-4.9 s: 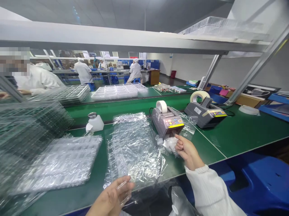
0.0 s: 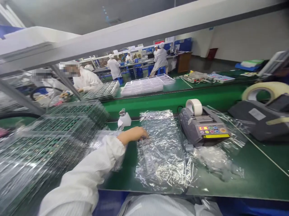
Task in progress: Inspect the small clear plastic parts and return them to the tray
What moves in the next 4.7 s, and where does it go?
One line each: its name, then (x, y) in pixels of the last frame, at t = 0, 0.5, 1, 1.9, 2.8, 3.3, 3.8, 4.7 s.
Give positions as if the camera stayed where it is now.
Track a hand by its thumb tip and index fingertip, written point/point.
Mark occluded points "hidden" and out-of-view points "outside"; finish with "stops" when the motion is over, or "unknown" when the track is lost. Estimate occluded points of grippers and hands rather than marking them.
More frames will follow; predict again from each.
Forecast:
small clear plastic part: hidden hidden hidden (141, 132) (173, 160) (159, 154) (163, 158) (169, 153)
piece of clear tape: hidden hidden hidden hidden hidden hidden (213, 147) (184, 161)
left hand: (141, 138)/(148, 140) (142, 139)/(146, 139) (141, 137)/(146, 139) (140, 130)/(140, 131) (170, 155)/(174, 160) (153, 146)/(160, 150) (156, 150)/(162, 152) (163, 151)/(171, 150)

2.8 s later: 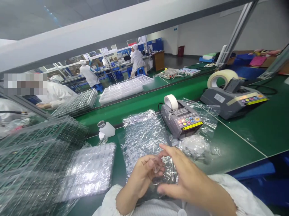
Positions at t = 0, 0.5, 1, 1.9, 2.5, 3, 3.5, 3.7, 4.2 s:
small clear plastic part: (156, 167) (142, 163) (146, 167) (151, 161) (152, 163) (153, 163) (154, 159) (152, 152) (122, 116)
piece of clear tape: hidden hidden (194, 138) (167, 163) (160, 166) (159, 164) hidden hidden hidden
left hand: (154, 160)/(160, 163) (136, 154)/(146, 156) (140, 159)/(148, 157) (146, 159)/(156, 153) (150, 165)/(158, 155) (150, 164)/(159, 154) (150, 151)/(160, 153) (152, 144)/(161, 147) (125, 111)/(123, 112)
right hand: (163, 183)/(162, 147) (202, 124)/(198, 119) (200, 137)/(196, 141) (171, 163)/(175, 172) (162, 163)/(168, 173) (162, 161)/(169, 171) (160, 172)/(157, 154) (155, 168)/(152, 148) (163, 169)/(155, 155)

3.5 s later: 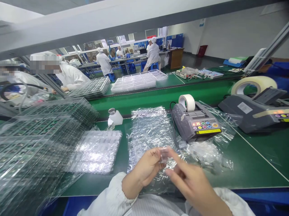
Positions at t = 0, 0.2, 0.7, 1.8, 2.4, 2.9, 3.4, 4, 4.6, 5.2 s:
small clear plastic part: (164, 155) (162, 148) (133, 107) (120, 109) hidden hidden hidden hidden hidden hidden
small clear plastic part: hidden hidden hidden (139, 135) (142, 146) (146, 162) (151, 160) (158, 153) (161, 154) (163, 154)
piece of clear tape: hidden hidden hidden hidden hidden hidden (205, 140) (207, 149) (166, 157) hidden
left hand: (159, 147)/(169, 151) (162, 140)/(170, 145) (136, 103)/(133, 103) (142, 123)/(143, 122) (150, 197)/(160, 191) (144, 169)/(155, 160) (146, 160)/(155, 156) (149, 145)/(158, 144) (157, 155)/(165, 149) (157, 147)/(168, 146)
right hand: (167, 169)/(165, 152) (160, 164)/(159, 144) (168, 167)/(160, 151) (139, 133)/(140, 137) (153, 181)/(155, 180) (220, 145)/(215, 128) (215, 142)/(206, 145) (210, 150)/(208, 155) (169, 156)/(168, 164) (165, 166)/(163, 145)

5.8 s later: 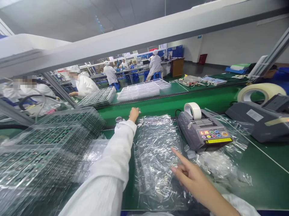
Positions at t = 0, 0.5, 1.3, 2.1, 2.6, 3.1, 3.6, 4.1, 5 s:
small clear plastic part: hidden (150, 157) (157, 159) (156, 174) (162, 170) (161, 173) (170, 164) (175, 165) (173, 150)
piece of clear tape: hidden hidden hidden hidden (214, 147) (214, 150) (221, 159) (177, 167) hidden
left hand: (142, 107)/(140, 108) (148, 115)/(146, 117) (155, 147)/(161, 145) (161, 174)/(167, 166) (161, 173)/(161, 162) (159, 173)/(160, 164) (160, 160)/(166, 153) (170, 167)/(174, 156) (172, 143)/(174, 154)
right hand: (174, 166)/(172, 149) (151, 157)/(150, 159) (158, 152)/(159, 156) (225, 145)/(220, 133) (232, 152)/(225, 138) (222, 151)/(218, 156) (228, 160)/(227, 168) (182, 165)/(182, 175) (171, 165)/(172, 145)

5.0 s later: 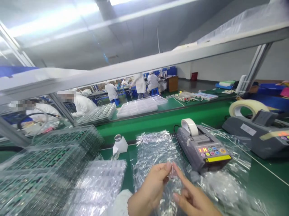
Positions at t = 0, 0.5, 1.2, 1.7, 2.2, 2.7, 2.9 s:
small clear plastic part: (172, 170) (148, 152) (126, 136) (126, 136) (126, 136) hidden hidden
small clear plastic part: hidden hidden hidden hidden (150, 180) (169, 201) hidden
right hand: (172, 189)/(172, 163) (190, 165)/(183, 158) (162, 197)/(163, 206) (152, 186)/(154, 193) (153, 187)/(153, 192) (171, 192)/(178, 203) (176, 210)/outside

